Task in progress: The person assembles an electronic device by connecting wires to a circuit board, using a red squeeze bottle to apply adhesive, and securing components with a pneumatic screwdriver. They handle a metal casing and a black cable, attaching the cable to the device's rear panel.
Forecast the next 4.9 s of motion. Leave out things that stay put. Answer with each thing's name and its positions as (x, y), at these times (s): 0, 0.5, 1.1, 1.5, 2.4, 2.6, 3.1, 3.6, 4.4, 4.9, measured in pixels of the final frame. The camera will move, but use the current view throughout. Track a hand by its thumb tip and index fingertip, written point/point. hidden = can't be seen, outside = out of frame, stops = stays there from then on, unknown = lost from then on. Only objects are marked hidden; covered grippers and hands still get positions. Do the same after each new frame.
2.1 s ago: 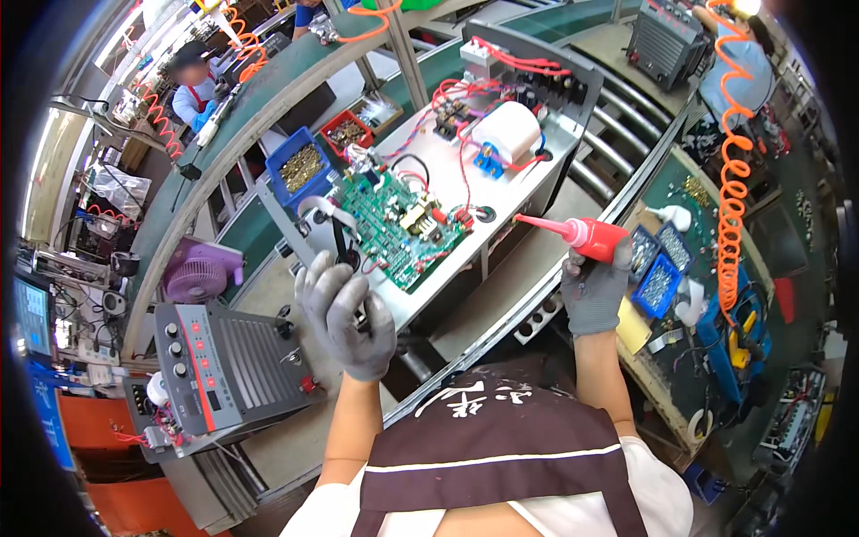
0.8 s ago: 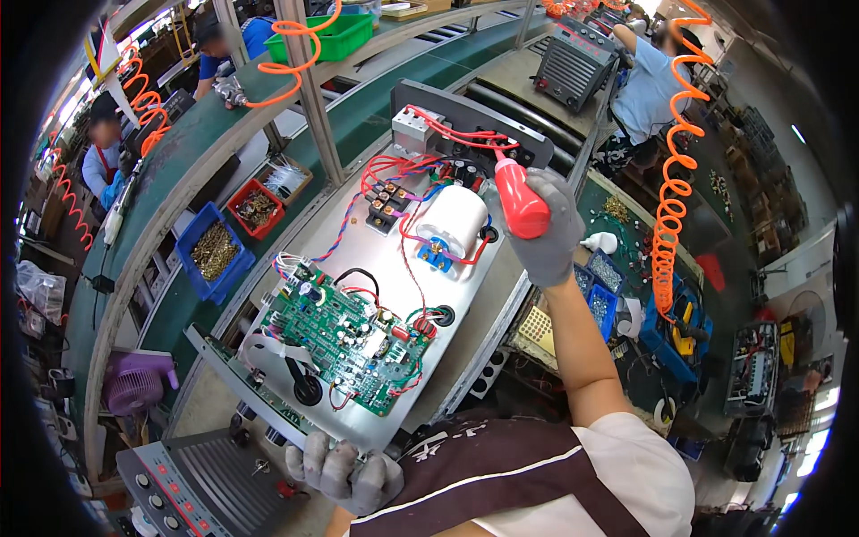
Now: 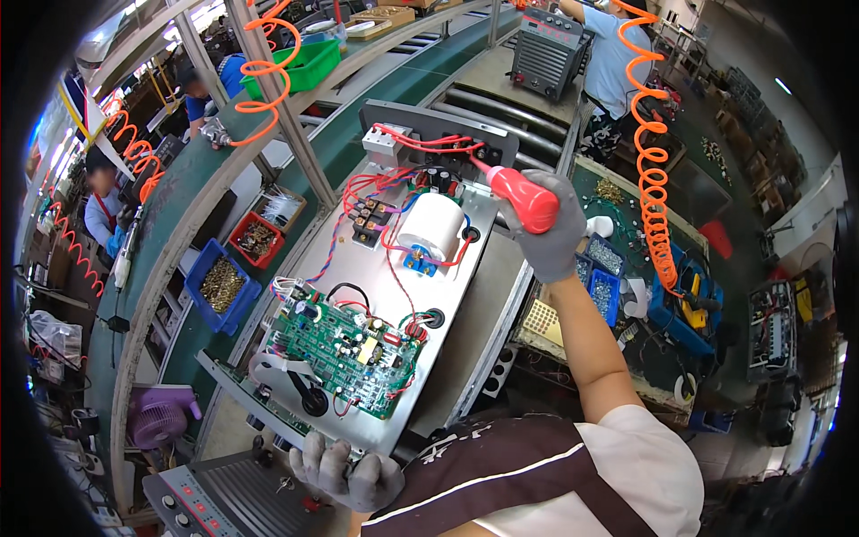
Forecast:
red squeeze bottle: (523, 197) (526, 214) (528, 218) (533, 216) (503, 217) (501, 218) (501, 180) (431, 143) (470, 152) (419, 179)
open metal device chassis with circuit boards: (376, 279) (380, 278) (382, 275) (380, 276) (378, 282) (376, 285) (376, 284) (376, 279) (361, 283) (360, 294)
left hand: (370, 457)/(369, 461) (365, 459)/(368, 463) (345, 469)/(346, 466) (344, 469)/(344, 467) (362, 473)/(355, 472) (361, 475)/(355, 473) (380, 472)/(360, 471) (387, 477)/(373, 474) (390, 475)/(374, 467) (418, 483)/(396, 474)
right hand: (504, 204)/(537, 178) (511, 219)/(543, 193) (527, 219)/(541, 208) (534, 216)/(543, 208) (484, 229)/(516, 200) (486, 228)/(515, 198) (489, 188)/(508, 158) (423, 163)/(419, 130) (465, 164)/(473, 127) (415, 191)/(403, 162)

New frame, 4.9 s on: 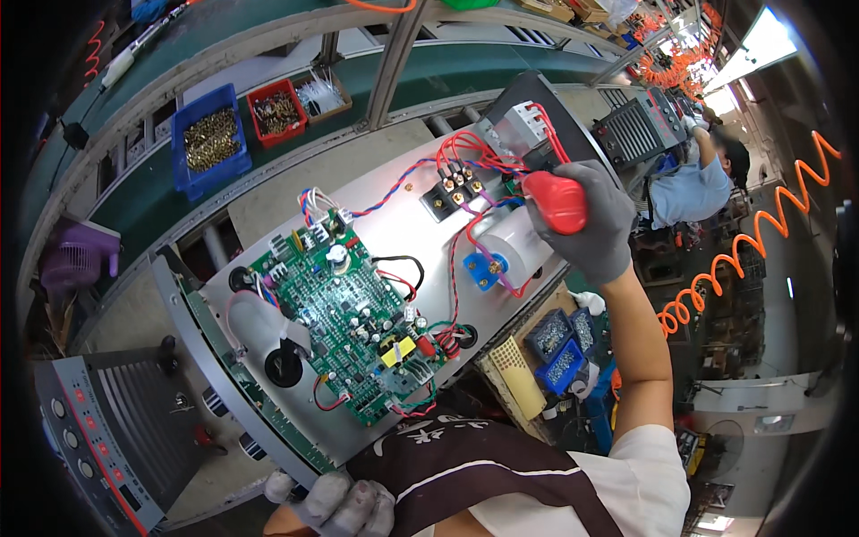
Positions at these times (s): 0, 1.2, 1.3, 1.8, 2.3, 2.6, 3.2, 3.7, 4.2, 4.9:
red squeeze bottle: (556, 199) (584, 156) (576, 153) (567, 134) (673, 229) (617, 302) (531, 364) (543, 353) (527, 345) (530, 352)
open metal device chassis with circuit boards: (403, 266) (391, 271) (393, 272) (394, 281) (447, 294) (466, 290) (424, 308) (446, 330) (450, 327) (444, 319)
left hand: (384, 506)/(373, 496) (408, 512)/(398, 510) (415, 514)/(406, 509) (395, 515)/(387, 513) (335, 475)/(344, 481) (319, 469)/(335, 476) (311, 469)/(312, 471) (321, 454)/(335, 465) (324, 458)/(338, 467) (318, 461)/(330, 468)
right hand: (536, 203)/(558, 173) (566, 160)/(595, 135) (558, 158)/(585, 132) (553, 140)/(570, 110) (687, 234)/(679, 218) (640, 314)/(618, 295) (552, 365)/(531, 354) (549, 357)/(549, 343) (521, 346)/(537, 336) (527, 352)/(543, 343)

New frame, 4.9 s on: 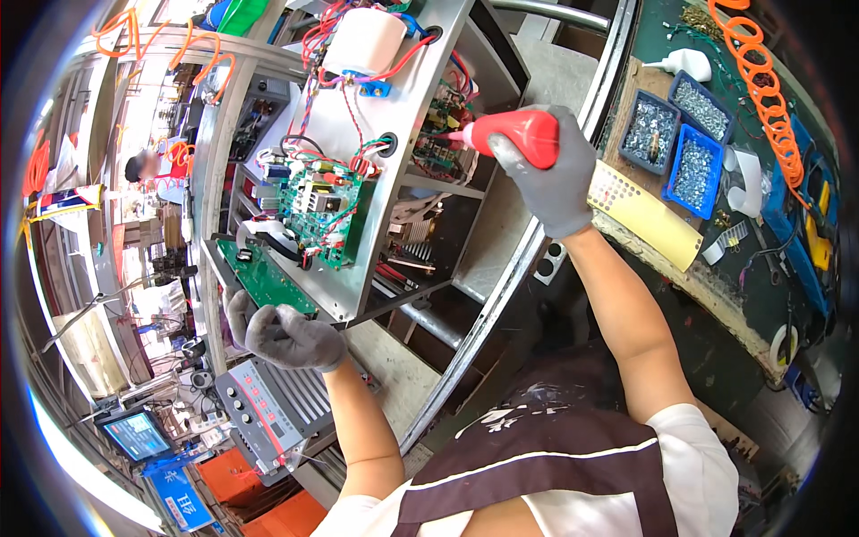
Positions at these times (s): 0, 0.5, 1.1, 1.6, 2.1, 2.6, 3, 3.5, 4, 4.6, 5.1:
red squeeze bottle: (513, 136) (514, 98) (509, 91) (508, 76) (548, 78) (536, 227) (494, 231) (481, 228) (496, 234) (460, 240) (461, 240)
open metal device chassis with circuit boards: (365, 164) (363, 160) (361, 156) (363, 156) (364, 160) (368, 194) (372, 222) (353, 248) (371, 223) (362, 220) (365, 221)
left hand: (282, 312)/(267, 307) (283, 316)/(269, 311) (285, 315)/(268, 310) (286, 317)/(270, 310) (284, 315)/(268, 311) (279, 293)/(265, 296) (275, 277)/(256, 283) (280, 270)/(258, 276) (261, 297)/(243, 303) (271, 306)/(248, 310) (268, 305)/(249, 308)
right hand: (499, 138)/(532, 116) (501, 100)/(530, 84) (490, 95)/(521, 75) (494, 77)/(526, 58) (549, 71)/(568, 68) (544, 219)/(542, 215) (489, 227)/(502, 221) (472, 225)/(490, 216) (489, 231)/(504, 223) (455, 242)/(472, 227) (453, 241)/(472, 227)

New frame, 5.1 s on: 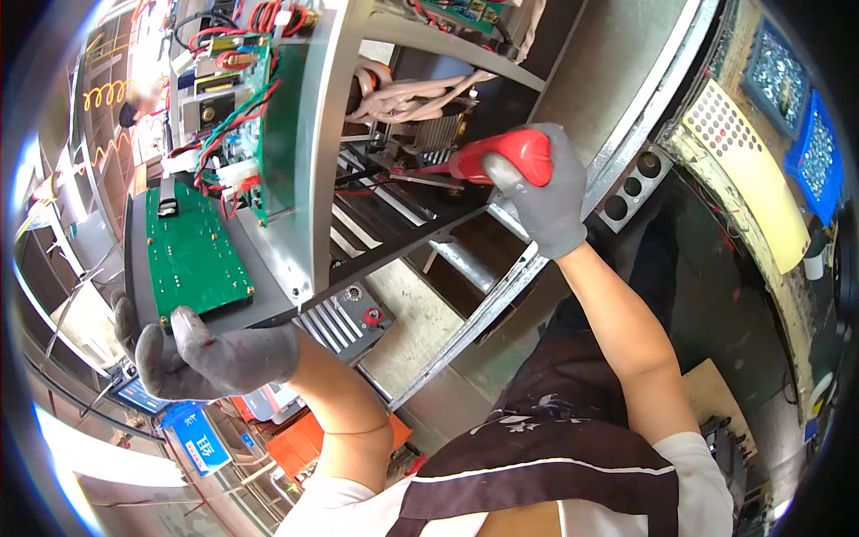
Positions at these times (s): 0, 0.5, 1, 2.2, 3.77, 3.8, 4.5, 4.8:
red squeeze bottle: (502, 158) (586, 121) (568, 113) (622, 116) hidden hidden hidden hidden
open metal device chassis with circuit boards: (325, 134) (334, 98) (350, 90) (342, 89) (335, 9) (335, 8) outside (317, 4)
left hand: (174, 311)/(148, 325) (176, 309)/(150, 325) (181, 328)/(156, 341) (187, 328)/(158, 339) (191, 166)/(187, 163) (192, 158)/(188, 155) (302, 92)/(318, 86) (286, 73)/(306, 62)
right hand: (489, 160)/(520, 138) (586, 116)/(602, 114) (548, 117)/(580, 105) (641, 112)/(621, 108) unknown

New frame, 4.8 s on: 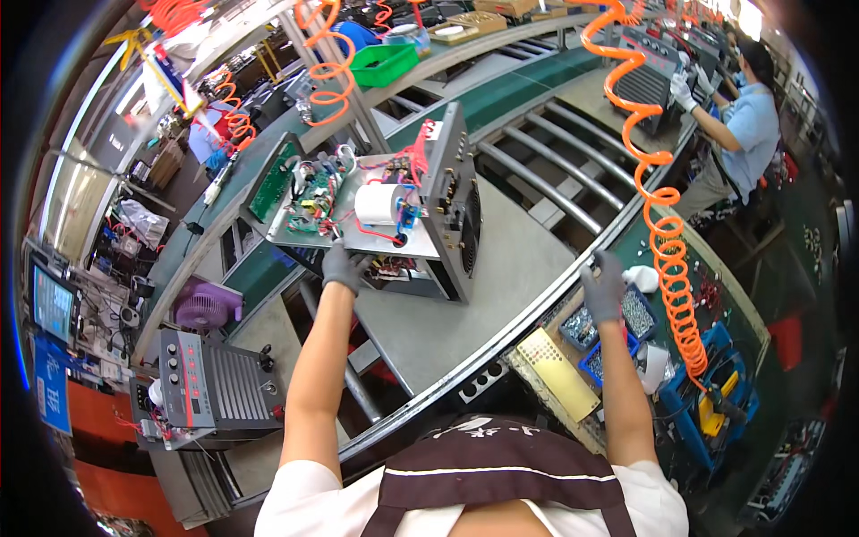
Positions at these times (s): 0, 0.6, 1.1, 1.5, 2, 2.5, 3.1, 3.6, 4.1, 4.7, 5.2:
open metal device chassis with circuit boards: (376, 212) (384, 221) (367, 242) (408, 232) (395, 251) (395, 251) (395, 251) (395, 251) (391, 234) (384, 232) (385, 231)
small silver sticker: hidden hidden hidden hidden hidden hidden hidden hidden (473, 295) (413, 235) (417, 233)
left hand: (341, 240)/(349, 239) (358, 242)/(344, 232) (314, 249)/(321, 251) (347, 232)/(360, 234) (347, 343)/(353, 343) (605, 396)/(599, 404) (618, 403)/(615, 409) (586, 391)/(585, 396) (361, 265)/(350, 240) (363, 269)/(360, 239) (361, 271)/(358, 242)
right hand: (582, 268)/(594, 250) (473, 118)/(471, 117) (370, 229)/(376, 217) (366, 231)/(377, 228) (613, 414)/(622, 416) (609, 418)/(616, 411) (616, 424)/(620, 419) (632, 403)/(634, 397) (487, 294)/(480, 287) (420, 234)/(442, 216) (416, 231)/(440, 214)

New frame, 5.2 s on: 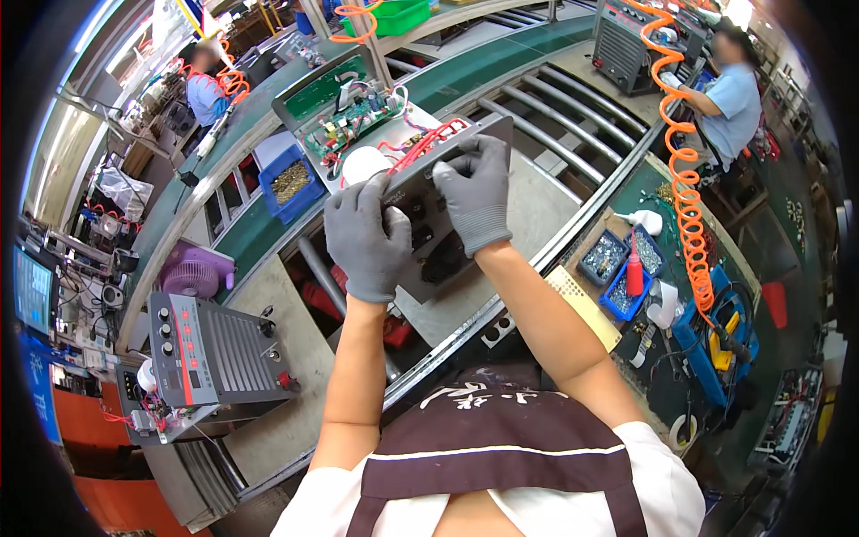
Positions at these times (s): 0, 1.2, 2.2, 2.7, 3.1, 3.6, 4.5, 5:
open metal device chassis with circuit boards: (396, 172) (401, 201) stops
small silver sticker: (442, 166) hidden hidden hidden (409, 178) stops
curled white label backing strip: (662, 305) (653, 302) (656, 324) (643, 327) stops
large silver rating label: hidden hidden (664, 315) (668, 282) (484, 274) (445, 230) (440, 224) (439, 224)
left hand: (387, 208)/(384, 176) (602, 290)/(602, 277) (655, 296)/(657, 300) (615, 279)/(623, 297) (449, 321)/(467, 324) (394, 410)/(405, 409) (398, 402)/(408, 399) (394, 387)/(404, 386)
right hand: (441, 164)/(466, 146) (662, 291)/(672, 282) (678, 329)/(682, 318) (682, 288)/(688, 261) (507, 270)/(515, 254) (464, 224)/(476, 213) (459, 239)/(465, 219) (493, 218)/(485, 201)

